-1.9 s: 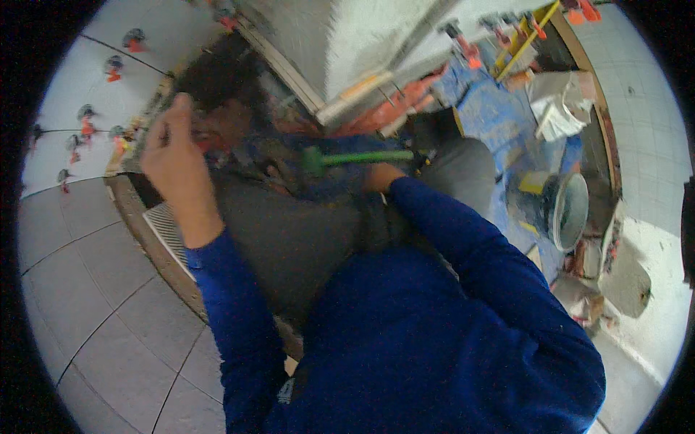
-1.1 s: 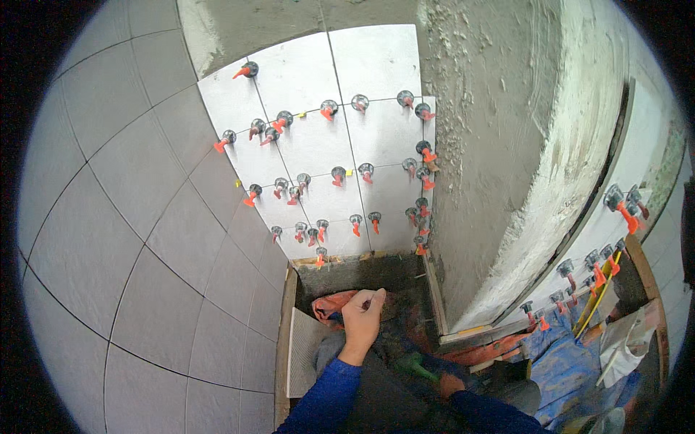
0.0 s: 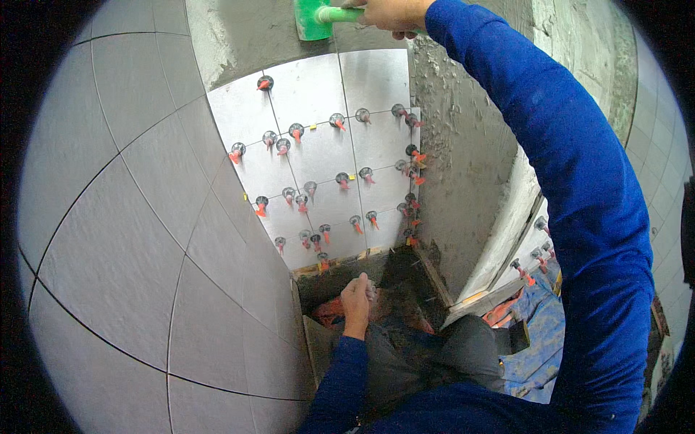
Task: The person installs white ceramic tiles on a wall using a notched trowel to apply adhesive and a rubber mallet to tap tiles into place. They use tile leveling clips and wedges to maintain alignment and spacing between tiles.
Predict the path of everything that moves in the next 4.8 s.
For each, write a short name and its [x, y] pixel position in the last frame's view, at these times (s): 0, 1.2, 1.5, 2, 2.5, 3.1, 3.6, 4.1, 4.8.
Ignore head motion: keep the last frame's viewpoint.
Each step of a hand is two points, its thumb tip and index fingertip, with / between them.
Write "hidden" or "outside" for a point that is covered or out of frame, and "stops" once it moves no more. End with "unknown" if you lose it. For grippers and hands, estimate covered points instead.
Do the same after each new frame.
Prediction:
green rubber mallet: [345, 14] [303, 27] [329, 29] [307, 31] [380, 50] [439, 341] stops
left hand: [362, 274]/[370, 287] [368, 277]/[372, 287] [367, 277]/[369, 290] [367, 277]/[368, 291] [368, 276]/[369, 289] [365, 281]/[369, 291] [379, 278]/[381, 290] [336, 73]/[307, 82] [316, 70]/[297, 59]
right hand: [367, 14]/[346, 14] [351, 7]/[344, 10] [351, 17]/[353, 18] [350, 16]/[361, 22] [386, 72]/[381, 46] [447, 356]/[443, 351] stops

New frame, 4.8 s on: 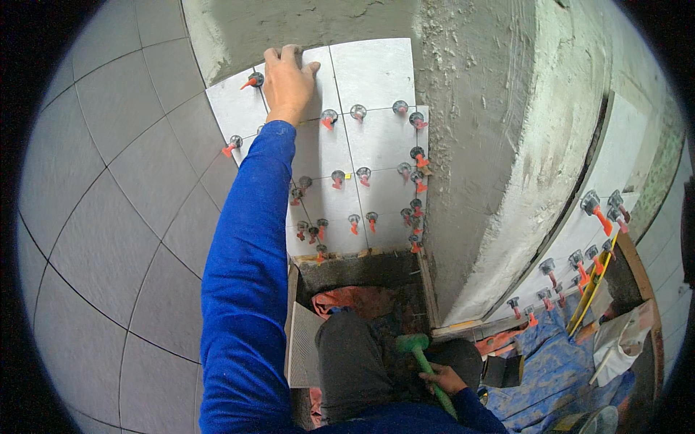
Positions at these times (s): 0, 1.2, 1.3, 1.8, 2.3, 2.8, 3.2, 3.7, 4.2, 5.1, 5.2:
green rubber mallet: [424, 362] [326, 102] [340, 147] [398, 311] [319, 82] [308, 53] [307, 38] [301, 40] [305, 38] [309, 52] [315, 38]
left hand: [315, 63]/[295, 51] [289, 88]/[291, 62] [273, 69]/[271, 50] [264, 64]/[261, 62] [264, 65]/[260, 62] [253, 67]/[252, 58] [250, 69]/[240, 55] [252, 70]/[241, 56] [254, 70]/[243, 55] [247, 66]/[243, 55] [240, 65]/[240, 58]
right hand: [422, 377]/[421, 371] [336, 139]/[345, 111] [352, 191]/[359, 157] [400, 335]/[404, 310] [312, 107]/[322, 77] [281, 47]/[282, 40] [280, 31]/[278, 42] [276, 32]/[273, 43] [278, 30]/[274, 37] [282, 38]/[286, 40] [284, 31]/[288, 35]

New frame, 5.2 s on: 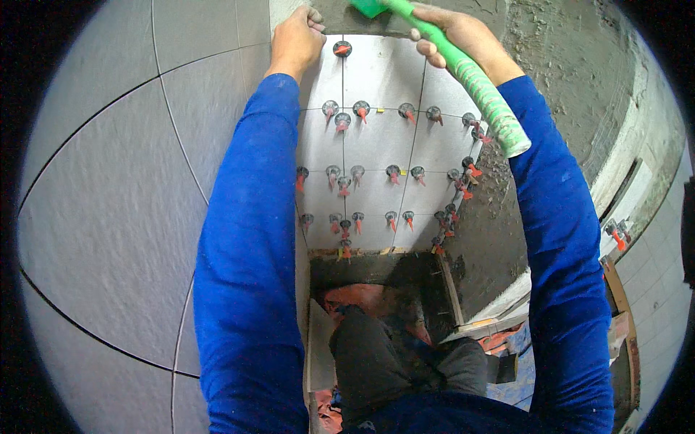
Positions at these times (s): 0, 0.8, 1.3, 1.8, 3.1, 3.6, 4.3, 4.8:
green rubber mallet: [432, 33] [464, 259] [461, 327] [470, 357] [469, 362] [461, 363] [458, 354] [458, 354]
left hand: [312, 28]/[313, 21] [317, 41]/[311, 32] [311, 46]/[305, 35] [365, 167]/[357, 167] [429, 275]/[428, 272] [423, 274]/[424, 274] [385, 260]/[391, 263] [426, 273]/[428, 273]
right hand: [410, 14]/[398, 17] [457, 291]/[459, 261] [446, 355]/[448, 329] [459, 381]/[465, 357] [450, 373]/[456, 370] [441, 368]/[447, 365] [433, 383]/[439, 384] [440, 372]/[446, 367]

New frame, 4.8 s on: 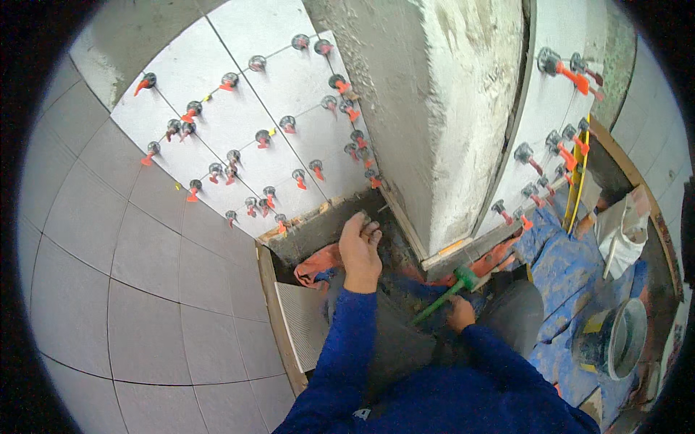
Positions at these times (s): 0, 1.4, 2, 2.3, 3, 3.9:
black and red tile leveling clip: hidden hidden hidden hidden [277, 212] [239, 92]
left hand: [357, 217]/[361, 216] [309, 284]/[313, 288] [350, 313]/[341, 309] [350, 322]/[341, 315] [255, 212]/[271, 193] [228, 93]/[241, 87]
right hand: [442, 310]/[447, 301] [462, 307]/[463, 303] [479, 314]/[480, 310] [456, 308]/[457, 306] [295, 219]/[288, 199] [249, 95]/[252, 87]

